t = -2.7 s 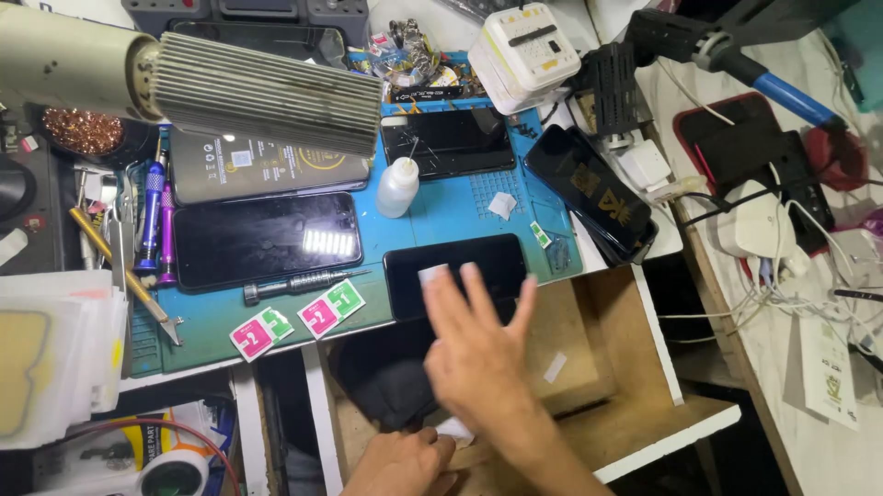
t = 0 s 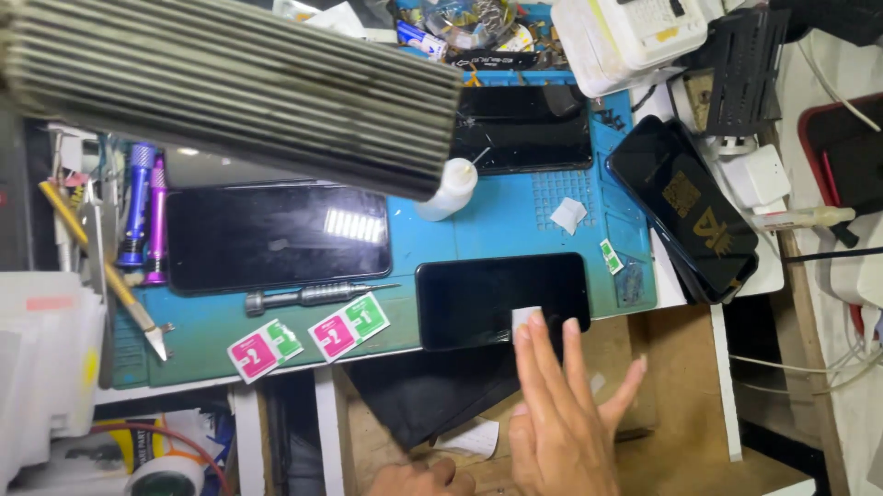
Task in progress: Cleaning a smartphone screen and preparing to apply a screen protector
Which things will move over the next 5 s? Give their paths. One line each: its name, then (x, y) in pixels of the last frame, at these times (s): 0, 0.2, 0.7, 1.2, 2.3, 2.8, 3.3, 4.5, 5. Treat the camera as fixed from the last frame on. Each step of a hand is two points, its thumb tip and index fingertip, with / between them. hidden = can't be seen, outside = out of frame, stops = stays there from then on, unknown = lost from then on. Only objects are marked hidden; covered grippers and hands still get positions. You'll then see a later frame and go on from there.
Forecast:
small white cleaning wipe: (526, 320) (449, 326) (513, 326) (483, 328) (464, 329) (559, 313) (435, 323) (537, 311) (480, 320)
left hand: (460, 491)/(454, 487) (465, 476)/(462, 466) outside/(455, 472) outside/(455, 473) (462, 493)/(457, 465) outside/(453, 470) (457, 485)/(451, 480) (461, 491)/(460, 464) (583, 342)/(530, 307)
right hand: (525, 409)/(522, 331) (452, 422)/(446, 340) (509, 412)/(511, 334) (481, 419)/(478, 337) (463, 420)/(460, 340) (550, 382)/(560, 315) (441, 411)/(431, 332) (528, 380)/(539, 313) (470, 378)/(446, 310)

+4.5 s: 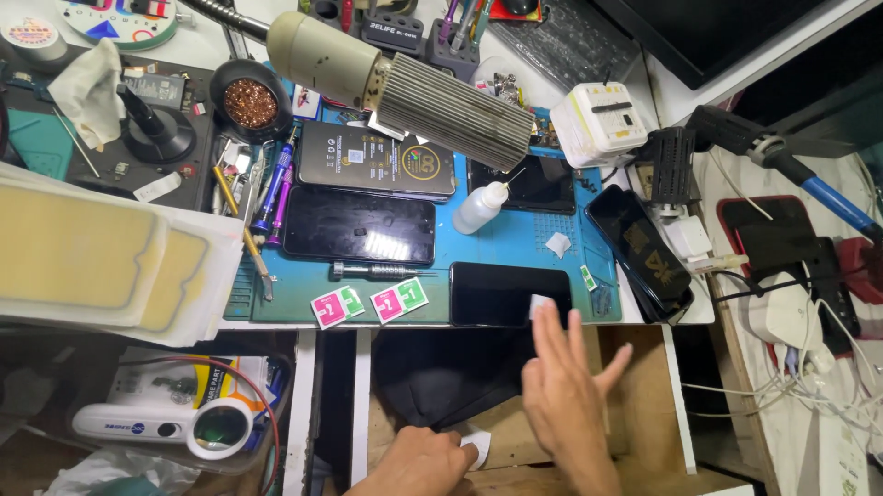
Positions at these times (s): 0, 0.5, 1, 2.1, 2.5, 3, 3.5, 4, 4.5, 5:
small white cleaning wipe: (541, 304) (495, 313) (472, 271) (473, 293) (570, 296) (485, 291) (520, 288) (546, 285) (483, 273) (573, 277)
left hand: (462, 480)/(462, 458) (570, 349)/(528, 321) (465, 453)/(454, 430) (472, 492)/(466, 469) (481, 495)/(466, 470) (474, 490)/(469, 470) (483, 495)/(473, 466) (477, 494)/(468, 467) outside/(464, 474) outside/(469, 468)
right hand: (532, 357)/(542, 308) (483, 362)/(469, 304) (521, 346)/(523, 294) (476, 358)/(470, 299) (566, 346)/(568, 298) (484, 355)/(481, 296) (515, 341)/(514, 288) (539, 333)/(546, 285) (480, 332)/(479, 277) (573, 327)/(572, 279)

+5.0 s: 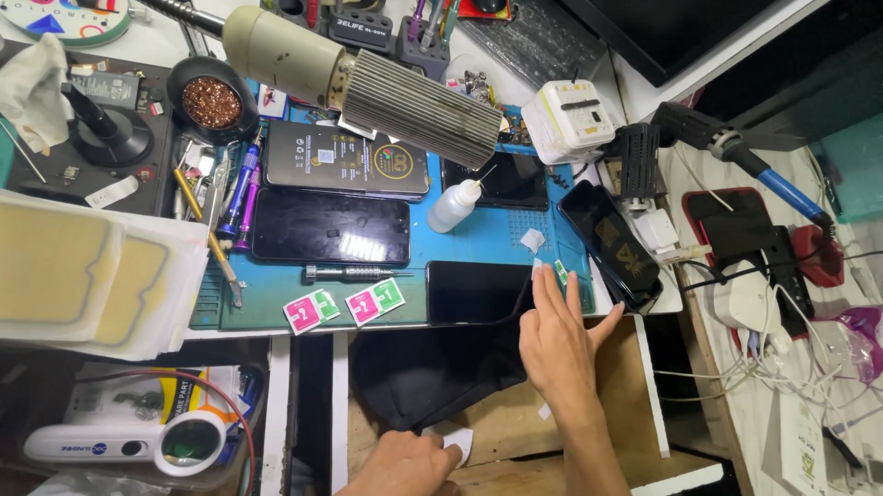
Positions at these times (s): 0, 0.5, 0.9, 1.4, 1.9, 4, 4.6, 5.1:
small white cleaning wipe: (538, 266) (430, 258) (537, 264) (443, 272) (506, 282) (460, 305) (452, 311) (547, 310)
right hand: (538, 315)/(537, 269) (429, 317)/(427, 265) (535, 313)/(533, 268) (446, 332)/(444, 276) (500, 333)/(504, 285) (460, 371)/(461, 311) (450, 379)/(452, 317) (536, 363)/(543, 312)

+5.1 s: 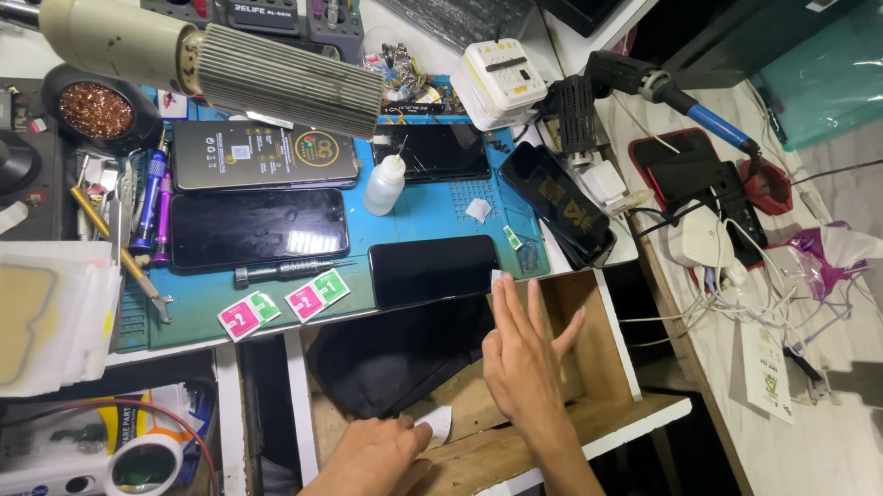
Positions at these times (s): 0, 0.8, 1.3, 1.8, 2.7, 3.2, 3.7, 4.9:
small white cleaning wipe: (497, 278) (449, 257) (523, 322) (472, 270) (481, 269) (483, 271) (490, 272) (490, 272)
white paper sleeve: hidden hidden hidden outside outside (334, 374) (432, 380) (625, 362)
left hand: (425, 464)/(412, 449) (386, 460)/(377, 440) outside outside outside (326, 388)/(333, 357) (420, 366)/(432, 353) (532, 396)/(533, 412)
right hand: (493, 332)/(494, 280) (433, 315)/(444, 267) (511, 380)/(515, 325) (487, 318)/(472, 275) (491, 323)/(480, 272) (495, 321)/(480, 269) (535, 344)/(538, 288) (659, 342)/(637, 302)

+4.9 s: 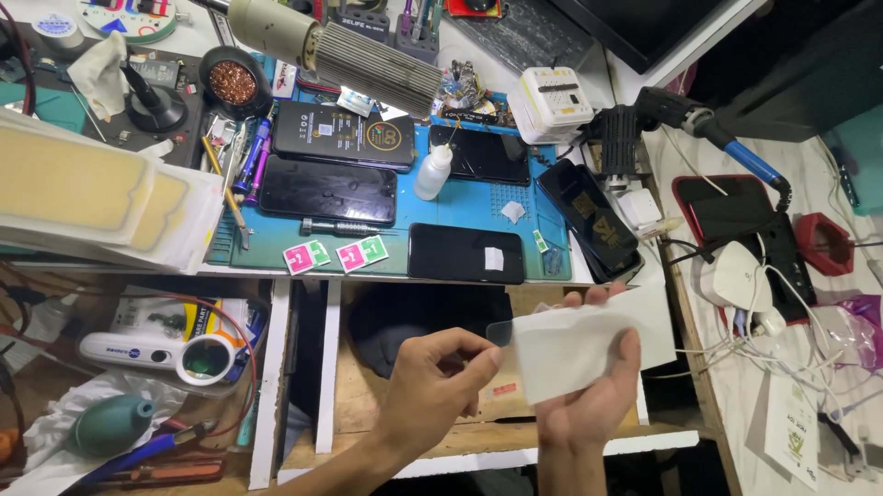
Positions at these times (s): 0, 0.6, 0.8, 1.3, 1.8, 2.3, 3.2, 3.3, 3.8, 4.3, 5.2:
white paper sleeve: (593, 343) (572, 347) (536, 361) (530, 371) (546, 381) (533, 364) (532, 354) (531, 352) (531, 351) (530, 352) (540, 353)
clear glass screen protector: (531, 353) (475, 291) (434, 305) (377, 335) (456, 313) (463, 319) (463, 304) (462, 302) stops
left hand: (497, 354)/(496, 370) (455, 322)/(460, 328) (443, 315)/(446, 312) (396, 356)/(380, 316) (456, 343)/(459, 312) (486, 356)/(473, 317) (412, 318)/(414, 342) (411, 319)/(414, 341) (412, 318)/(414, 340) (412, 316)/(415, 338) (423, 331)/(420, 311)
right hand: (628, 329)/(617, 292) (584, 352)/(589, 316) (545, 365)/(540, 335) (527, 367)/(515, 347) (525, 358)/(523, 383) (519, 334)/(511, 332) (527, 325)/(512, 315) (527, 324)/(512, 313) (529, 322)/(512, 312) (529, 322)/(512, 311) (543, 325)/(528, 316)

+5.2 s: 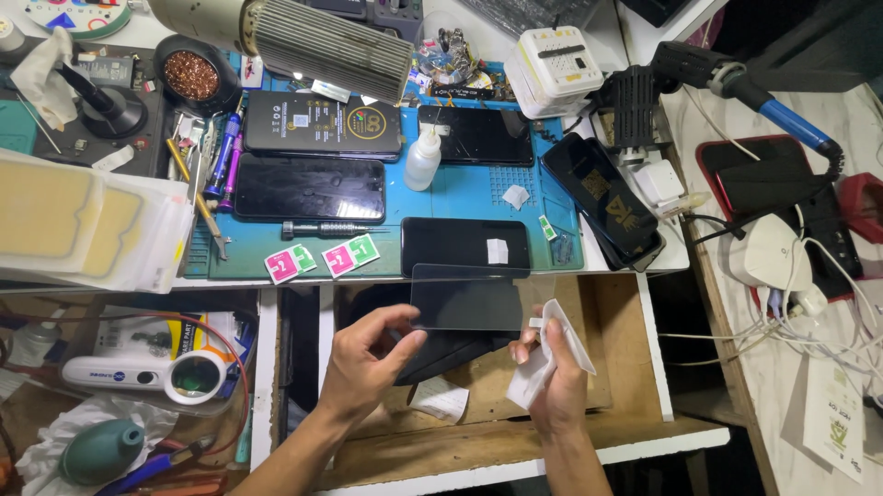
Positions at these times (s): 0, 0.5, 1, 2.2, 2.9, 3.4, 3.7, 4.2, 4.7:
white paper sleeve: (549, 353) (550, 358) (561, 377) (484, 376) stops
clear glass screen protector: (469, 298) (459, 321) (461, 334) (468, 349) (486, 353) (492, 355) (499, 369) (484, 354) (489, 345)
left hand: (420, 336)/(416, 314) (432, 354)/(422, 310) (443, 383)/(429, 304) (417, 333)/(476, 398) (423, 341)/(481, 401) (443, 385)/(474, 362) (471, 411)/(458, 326) (417, 345)/(436, 372) (441, 413)/(460, 378)
right hand: (552, 322)/(536, 310) (551, 324)/(529, 315) (565, 342)/(531, 324) (522, 351)/(496, 316) (584, 331)/(509, 309) (563, 358)/(520, 297) (517, 385)/(492, 314) (519, 355)/(466, 337) (512, 343)/(483, 308)

